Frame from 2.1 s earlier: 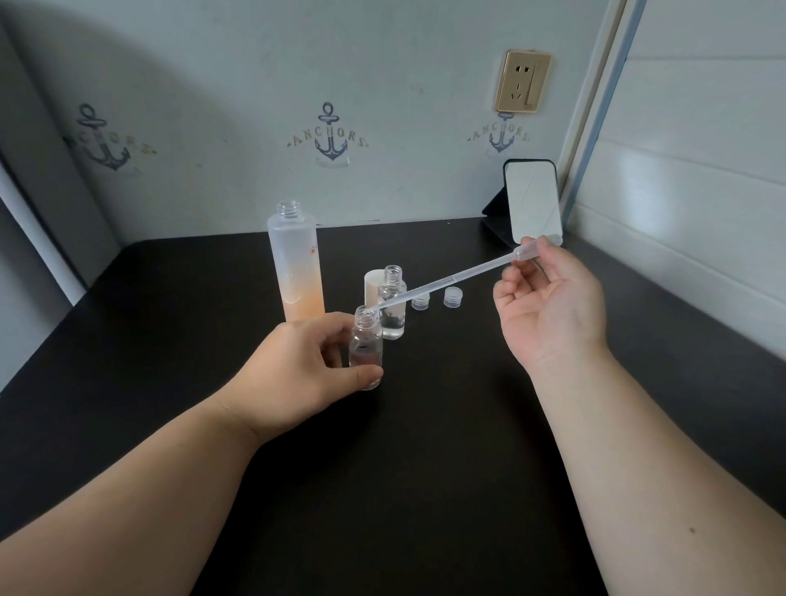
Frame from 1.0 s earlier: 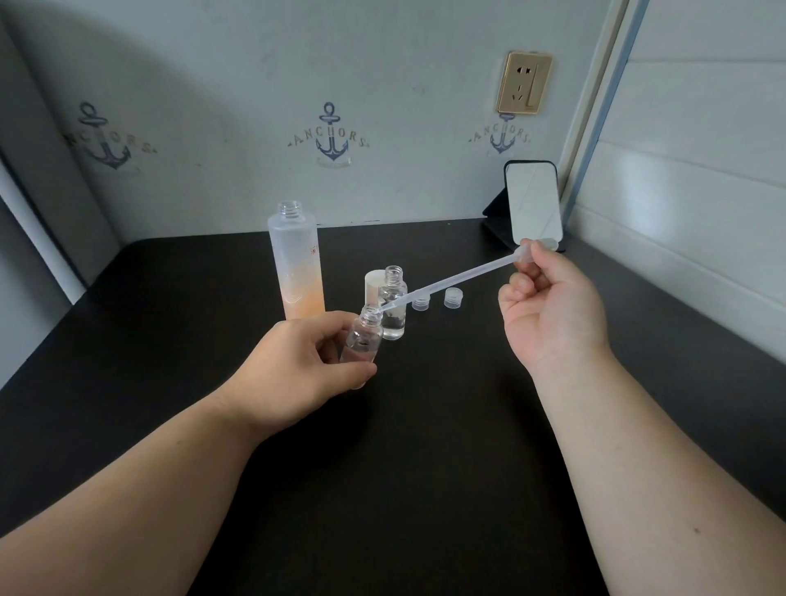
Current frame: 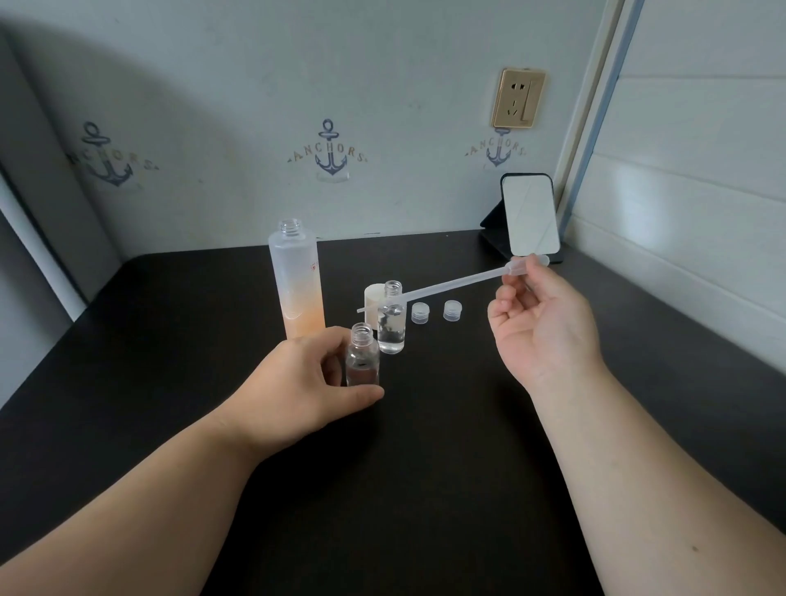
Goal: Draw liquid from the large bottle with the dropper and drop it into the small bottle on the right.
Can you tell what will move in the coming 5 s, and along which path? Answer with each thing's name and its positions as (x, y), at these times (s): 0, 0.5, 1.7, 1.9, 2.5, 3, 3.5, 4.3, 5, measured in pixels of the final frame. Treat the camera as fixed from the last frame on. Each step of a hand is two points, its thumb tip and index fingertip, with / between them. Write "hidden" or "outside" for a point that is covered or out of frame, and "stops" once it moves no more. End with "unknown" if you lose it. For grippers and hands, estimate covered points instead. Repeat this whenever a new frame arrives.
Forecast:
clear plastic dropper: (457, 284) (450, 275) (456, 254) (460, 256) (455, 270) (401, 301) (378, 309) (410, 284) (459, 264)
large frosted orange bottle: (298, 291) (298, 291) (313, 299) (315, 299) (321, 312) (334, 319) (336, 319) (324, 315) (295, 294)
left hand: (384, 392)/(373, 357) (287, 319)/(273, 293) (326, 323)/(322, 292) (321, 323)/(317, 294) (317, 336)/(317, 296) (324, 343)/(320, 296) (328, 342)/(321, 296) (320, 337)/(311, 289) (315, 314)/(300, 305)
right hand: (516, 258)/(509, 265) (516, 259)/(508, 264) (522, 250)/(516, 255) (527, 251)/(517, 254) (518, 255)/(515, 260) (447, 283)/(441, 281) (425, 299)/(415, 295) (468, 274)/(454, 268) (525, 262)/(517, 265)

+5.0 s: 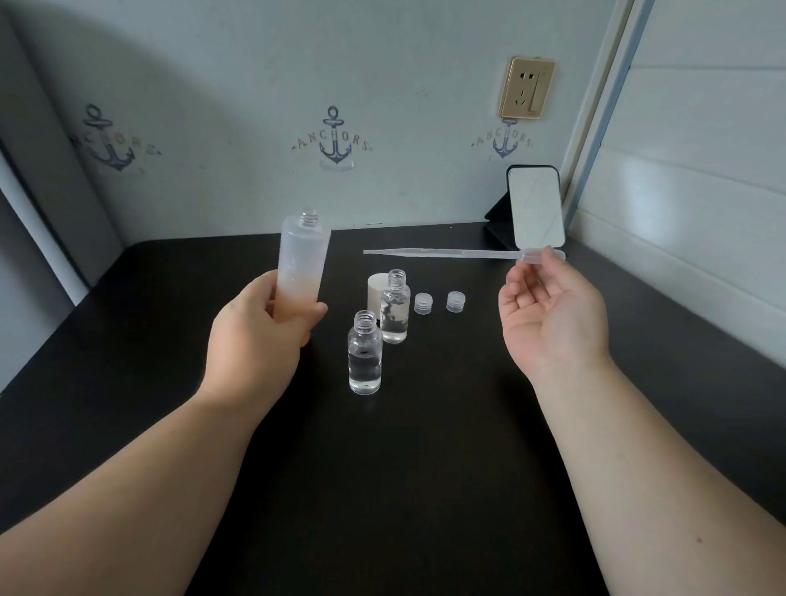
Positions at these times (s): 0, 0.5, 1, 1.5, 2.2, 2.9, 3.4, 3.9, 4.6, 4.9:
clear plastic dropper: (464, 253) (459, 280) (462, 281) (464, 279) (465, 277) (465, 278) (461, 277) (464, 272) (455, 262) (463, 244)
large frosted orange bottle: (298, 280) (301, 278) (300, 277) (300, 277) (300, 277) (300, 277) (300, 277) (300, 277) (304, 280) (320, 288)
left hand: (318, 301)/(303, 292) (326, 302)/(295, 278) (272, 303)/(274, 278) (364, 368)/(376, 331) (374, 372)/(375, 351) (374, 373)/(374, 350) (380, 373)/(376, 349) (333, 331)/(352, 321) (329, 304)/(312, 290) (336, 316)/(327, 287)

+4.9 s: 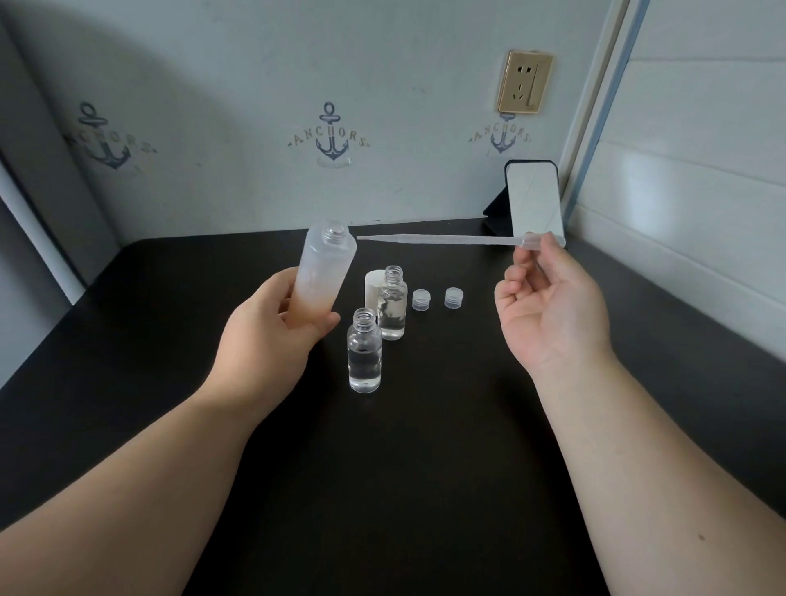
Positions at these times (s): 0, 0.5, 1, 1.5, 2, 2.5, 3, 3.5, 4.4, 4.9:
clear plastic dropper: (459, 240) (465, 243) (464, 254) (402, 287) (380, 296) (397, 283) (437, 255) (463, 246) (461, 275) (463, 276)
large frosted orange bottle: (316, 285) (317, 286) (322, 294) (337, 303) (339, 306) (336, 303) (321, 294) (299, 274) stops
left hand: (333, 313)/(323, 284) (328, 314)/(326, 279) (316, 321)/(317, 280) (329, 328)/(325, 282) (331, 330)/(329, 284) (329, 328)/(322, 281) (318, 319)/(308, 273) (312, 300)/(302, 284) (277, 292)/(259, 261) (363, 344)/(364, 326)
right hand: (532, 237)/(520, 240) (529, 237)/(521, 241) (527, 239)/(520, 243) (450, 267)/(442, 272) (430, 281)/(423, 283) (442, 273)/(435, 271) (499, 245)/(488, 246) (532, 244)/(525, 247) (525, 248)/(518, 254) (525, 246)/(521, 252)

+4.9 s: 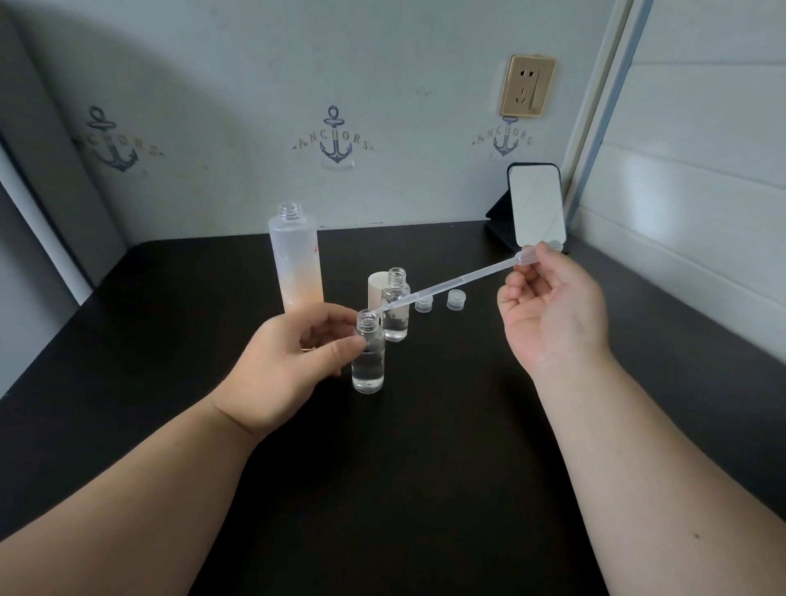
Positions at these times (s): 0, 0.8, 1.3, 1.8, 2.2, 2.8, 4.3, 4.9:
clear plastic dropper: (465, 278) (469, 275) (468, 275) (468, 276) (465, 275) (462, 273) (467, 254) (384, 296)
large frosted orange bottle: (297, 274) (297, 274) (297, 274) (297, 274) (297, 274) (297, 274) (324, 293) (340, 306)
left hand: (366, 345)/(367, 327) (381, 371)/(383, 342) (381, 370)/(383, 340) (381, 370)/(387, 337) (388, 374)/(384, 349) (292, 287)/(274, 270) (318, 322)/(319, 280) (329, 330)/(330, 284)
right hand: (527, 248)/(523, 255) (524, 245)/(525, 249) (521, 245)/(523, 247) (520, 248)/(522, 246) (523, 248)/(520, 249) (524, 250)/(516, 251) (527, 246)/(525, 246) (433, 285)/(427, 278)

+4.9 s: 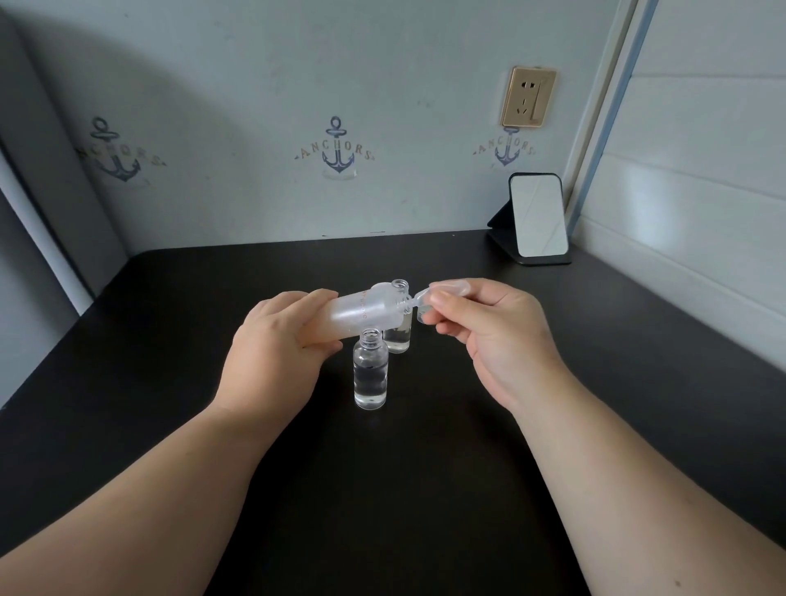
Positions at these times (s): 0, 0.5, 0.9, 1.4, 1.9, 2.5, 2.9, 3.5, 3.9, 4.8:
clear plastic dropper: (387, 308) (406, 291) (445, 266) (466, 262) (469, 287) (472, 290) (474, 289) (474, 287) (472, 286) (470, 279)
large frosted orange bottle: (343, 318) (339, 313) (326, 305) (303, 289) stops
small clear bottle: (370, 370) (370, 370) (370, 370) (370, 370) (370, 370) (370, 370) (371, 366) (368, 364) (368, 363) (361, 352)
left hand: (331, 342)/(332, 295) (328, 339)/(325, 293) (317, 330)/(316, 290) (316, 314)/(307, 300) (328, 315)/(296, 285) (282, 311)/(260, 283) (384, 375)/(374, 345) (384, 381)/(385, 348) (384, 378)/(385, 349) (378, 365)/(371, 350)
right hand: (436, 298)/(430, 291) (456, 282)/(445, 279) (510, 259)/(501, 259) (535, 256)/(530, 259) (532, 259)/(530, 265) (535, 260)/(533, 264) (535, 258)/(533, 262) (531, 254)/(534, 259) (528, 256)/(532, 258) (534, 266)/(530, 264)

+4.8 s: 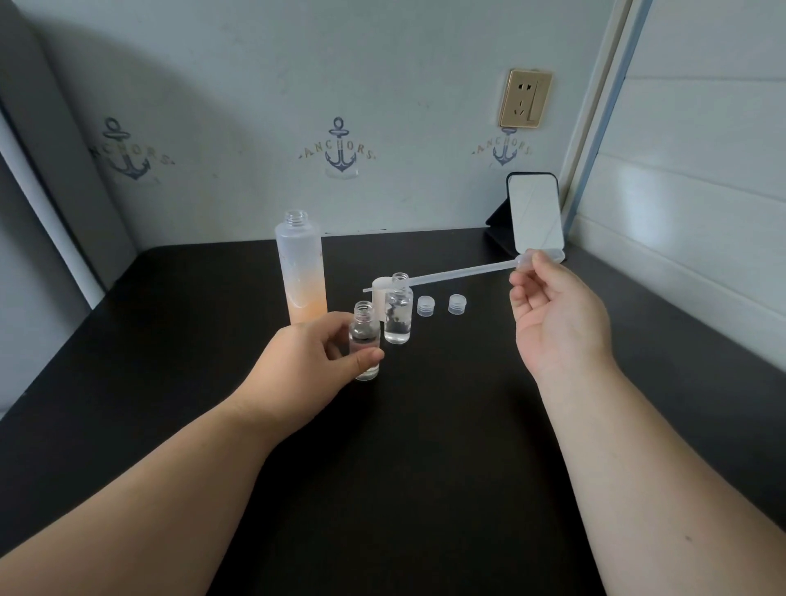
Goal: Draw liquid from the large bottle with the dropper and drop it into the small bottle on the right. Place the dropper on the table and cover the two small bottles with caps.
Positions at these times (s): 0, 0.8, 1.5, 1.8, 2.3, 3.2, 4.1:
clear plastic dropper: (467, 272) (452, 292) (397, 396) (383, 411) (389, 414) stops
small clear bottle: (364, 340) (361, 327) (361, 327) (361, 327) (361, 327) (364, 324) (370, 329)
small translucent cap: (425, 306) (425, 306) (425, 306) (425, 306) (425, 306) (443, 325) (397, 300)
left hand: (380, 352)/(373, 338) (324, 345)/(339, 351) (278, 314)/(296, 333) (305, 321)/(321, 342) (330, 319)/(322, 308) (377, 330)/(353, 301) (386, 339)/(383, 319)
right hand: (528, 259)/(523, 257) (517, 286)/(523, 272) (472, 388)/(464, 380) (454, 407)/(451, 406) (450, 355)/(443, 328) (449, 328)/(430, 305) (400, 305)/(389, 280)

